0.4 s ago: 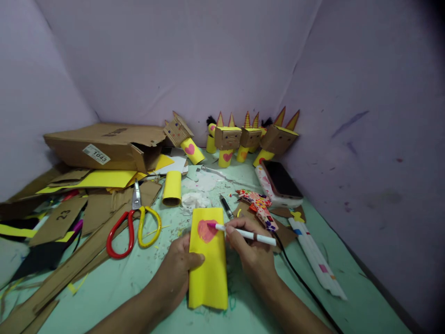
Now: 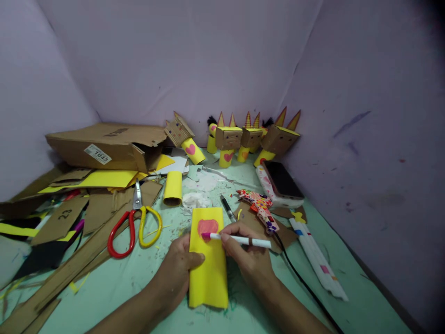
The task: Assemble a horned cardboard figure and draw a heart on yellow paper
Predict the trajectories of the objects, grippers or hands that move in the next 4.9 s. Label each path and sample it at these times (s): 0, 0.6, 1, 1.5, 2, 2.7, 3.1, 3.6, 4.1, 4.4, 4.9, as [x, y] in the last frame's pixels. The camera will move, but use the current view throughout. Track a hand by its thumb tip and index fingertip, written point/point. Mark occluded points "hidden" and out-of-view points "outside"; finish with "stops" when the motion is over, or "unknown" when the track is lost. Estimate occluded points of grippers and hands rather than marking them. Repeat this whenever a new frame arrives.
yellow paper sleeve with pink heart: [209, 257] [208, 263] [207, 267] [205, 274] [205, 270] [203, 266] [203, 265] [200, 259] [203, 250] [201, 266] [204, 265]
white marker with pink tip: [238, 239] [242, 236] [246, 235] [240, 239] [242, 240] [264, 235] [258, 232] [252, 243] [250, 237] [243, 242] [241, 238]
left hand: [208, 261]/[214, 238] [210, 267]/[219, 242] [207, 270]/[222, 244] [205, 275]/[223, 250] [205, 275]/[224, 251] [203, 272]/[217, 243] [200, 272]/[214, 243] [201, 261]/[210, 238] [206, 253]/[214, 239] [206, 266]/[216, 243] [207, 270]/[217, 241]
right hand: [224, 232]/[221, 240] [226, 232]/[225, 238] [231, 232]/[230, 238] [226, 238]/[226, 245] [229, 240]/[228, 248] [246, 217]/[236, 213] [241, 217]/[236, 211] [238, 236]/[228, 236] [231, 232]/[229, 235] [225, 237]/[222, 242] [221, 237]/[218, 242]

